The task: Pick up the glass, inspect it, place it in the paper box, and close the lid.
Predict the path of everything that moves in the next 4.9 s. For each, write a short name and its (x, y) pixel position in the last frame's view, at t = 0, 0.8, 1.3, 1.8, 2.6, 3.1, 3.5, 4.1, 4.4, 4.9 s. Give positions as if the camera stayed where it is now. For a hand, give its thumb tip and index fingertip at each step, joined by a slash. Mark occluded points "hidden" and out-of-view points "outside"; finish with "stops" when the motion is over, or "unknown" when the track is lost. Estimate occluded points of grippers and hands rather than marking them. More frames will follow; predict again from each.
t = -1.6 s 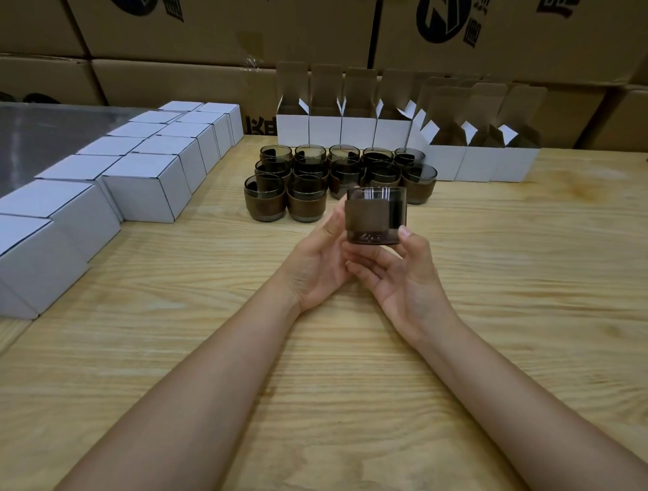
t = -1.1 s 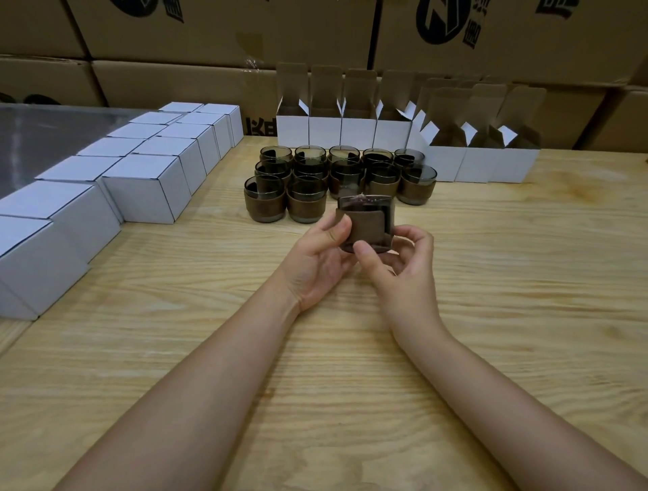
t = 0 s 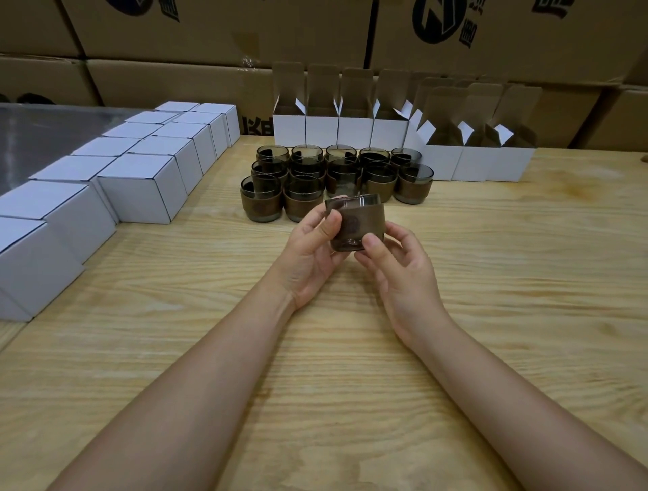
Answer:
smoked glass cup with brown band: (355, 223) (367, 233) (373, 243) (362, 245) (314, 227) (312, 223) (312, 222) (306, 225) stops
small white paper box: (440, 154) (440, 154) (440, 154) (440, 154) (440, 154) (439, 154) (464, 189) (389, 254) (397, 254) (396, 256)
left hand: (351, 213)/(358, 205) (367, 276)/(362, 206) (357, 281)/(364, 219) (379, 267)/(359, 220) (325, 234)/(294, 195) (324, 235)/(294, 193) (323, 232)/(292, 193) (399, 281)/(374, 182) (397, 278)/(386, 197) (390, 238)/(377, 199)
right hand: (367, 243)/(372, 224) (364, 276)/(375, 209) (358, 281)/(375, 217) (350, 275)/(366, 231) (450, 161)/(450, 131) (449, 157)/(441, 143) (476, 190)/(464, 176) (391, 261)/(386, 258) (411, 196)/(424, 196) (443, 228)/(420, 214)

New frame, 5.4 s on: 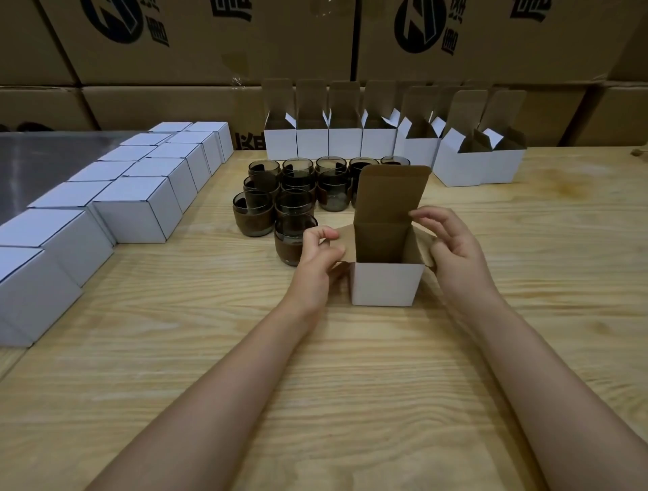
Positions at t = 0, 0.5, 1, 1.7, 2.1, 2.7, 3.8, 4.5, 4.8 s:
smoked glass cup with brown band: (293, 241) (293, 241) (293, 241) (295, 200) (371, 223) (378, 255) (382, 258) hidden hidden
small white paper box: (387, 268) (390, 272) (389, 274) (389, 274) (375, 278) stops
left hand: (339, 250)/(340, 240) (343, 256)/(355, 235) (348, 237)/(354, 231) (295, 180)/(298, 193) (376, 205)/(374, 216) (395, 248)/(374, 246) (359, 246)/(360, 228) (354, 241)/(355, 212) (349, 232)/(364, 234)
right hand: (434, 247)/(411, 208) (424, 230)/(395, 198) (409, 227)/(395, 214) (409, 229)/(395, 212) (406, 218)/(382, 214) (408, 222)/(380, 215) (432, 213)/(412, 197) (376, 242)/(382, 206) (425, 214)/(385, 234)

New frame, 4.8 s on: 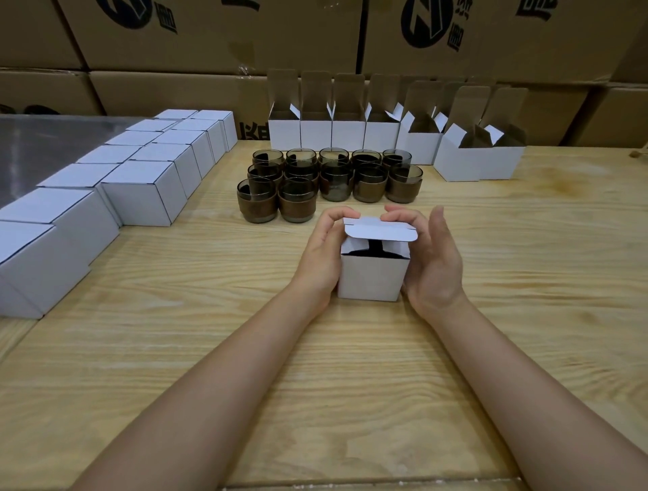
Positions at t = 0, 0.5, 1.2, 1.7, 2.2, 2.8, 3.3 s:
small white paper box: (374, 262) (371, 262) (370, 262) (356, 255) (262, 252) (128, 217) (115, 216)
left hand: (350, 218)/(364, 220) (347, 212)/(363, 220) (361, 252)/(359, 222) (340, 234)/(346, 213) (212, 229)/(222, 222) (128, 228)/(108, 206) (127, 225)/(93, 210)
right hand: (423, 201)/(384, 220) (374, 241)/(371, 228) (382, 247)/(360, 240) (365, 272)/(363, 223) (277, 271)/(271, 213) (144, 232)/(148, 184) (159, 250)/(171, 197)

